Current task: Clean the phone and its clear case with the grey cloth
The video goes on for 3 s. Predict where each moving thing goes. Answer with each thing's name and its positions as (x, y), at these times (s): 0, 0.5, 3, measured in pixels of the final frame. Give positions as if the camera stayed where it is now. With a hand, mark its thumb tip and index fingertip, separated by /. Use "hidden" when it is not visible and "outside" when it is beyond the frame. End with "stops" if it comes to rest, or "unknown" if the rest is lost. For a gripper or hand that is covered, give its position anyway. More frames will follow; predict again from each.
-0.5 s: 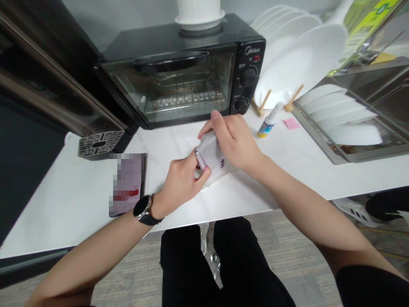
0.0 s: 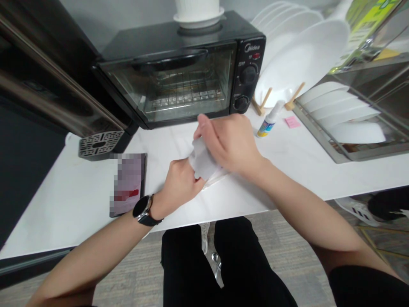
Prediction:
grey cleaning cloth: (204, 160) (192, 181) (191, 168)
right hand: (191, 121)/(198, 146) (171, 151)/(186, 158) (175, 137)/(188, 151)

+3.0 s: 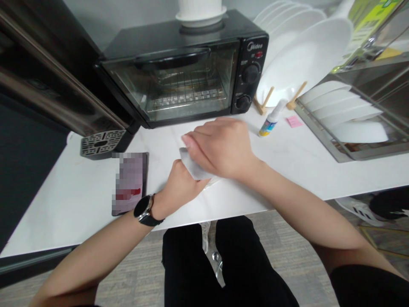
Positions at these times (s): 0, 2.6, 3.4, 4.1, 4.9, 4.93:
lilac smartphone: hidden hidden (204, 172) (209, 172) (217, 168) (215, 169)
grey cleaning cloth: (194, 166) (201, 178) (208, 180) (217, 180) (233, 165) (225, 170)
left hand: (209, 169)/(205, 169) (210, 173)/(208, 172) (208, 171)/(206, 178) (209, 170)/(207, 178) (217, 170)/(210, 178) (214, 170)/(209, 178)
right hand: (180, 135)/(191, 149) (167, 154)/(191, 158) (198, 159)/(202, 161) (210, 154)/(218, 161) (227, 138)/(225, 143) (221, 143)/(220, 148)

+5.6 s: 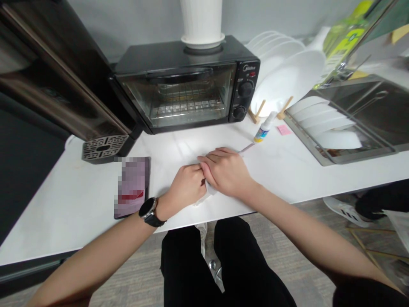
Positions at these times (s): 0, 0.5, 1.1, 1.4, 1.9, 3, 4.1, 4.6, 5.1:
lilac smartphone: (204, 180) (205, 181) (214, 173) (219, 168) stops
grey cleaning cloth: (211, 188) (212, 189) (212, 187) (235, 163) (237, 163) (235, 164) stops
left hand: (206, 173)/(205, 184) (208, 174)/(206, 184) (207, 175)/(205, 184) (219, 174)/(210, 182) stops
right hand: (201, 164)/(202, 166) (203, 163)/(203, 163) (202, 164)/(203, 162) (226, 143)/(224, 147) (229, 140)/(227, 146) (229, 143)/(230, 151) (226, 145)/(223, 146) (227, 144)/(220, 140) (225, 143)/(223, 145)

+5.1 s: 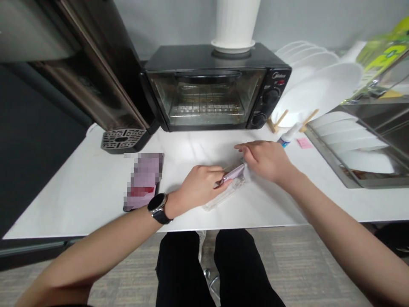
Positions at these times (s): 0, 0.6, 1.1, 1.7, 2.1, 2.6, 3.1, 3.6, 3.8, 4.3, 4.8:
lilac smartphone: (232, 175) (221, 183) (220, 185) (215, 185) (217, 186) (215, 187) (215, 187) (219, 183) (232, 175) (230, 177) (226, 179)
grey cleaning cloth: (247, 171) hidden hidden (221, 189) (224, 191) (222, 195) (221, 194) (228, 186) (247, 167) (243, 174) (236, 179)
left hand: (232, 180)/(219, 187) (228, 180)/(217, 189) (226, 179)/(216, 189) (219, 177)/(214, 189) (223, 179)/(214, 191) (221, 180)/(214, 191) (224, 180)/(215, 191) (226, 179)/(217, 189) (232, 180)/(218, 189) stops
right hand: (242, 148)/(238, 150) (223, 162)/(224, 168) (223, 165)/(219, 165) (216, 168)/(214, 170) (223, 165)/(214, 163) (219, 167)/(212, 165) (220, 166)/(214, 166) (225, 163)/(219, 163) (241, 148)/(233, 149) (238, 150)/(229, 149) (231, 155)/(224, 155)

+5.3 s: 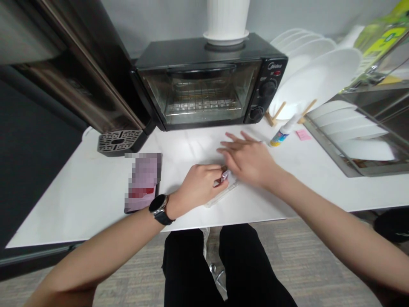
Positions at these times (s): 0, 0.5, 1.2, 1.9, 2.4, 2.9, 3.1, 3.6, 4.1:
grey cleaning cloth: (231, 178) (227, 186) (233, 175) (238, 171) (238, 172) (238, 173) (224, 183) (229, 180) (236, 173)
right hand: (226, 153)/(222, 153) (221, 160)/(217, 160) (229, 150)/(227, 153) (232, 147)/(227, 150) (233, 147)/(227, 150) (234, 149)/(227, 149) (214, 158)/(213, 160) (223, 157)/(217, 157) (232, 151)/(225, 152)

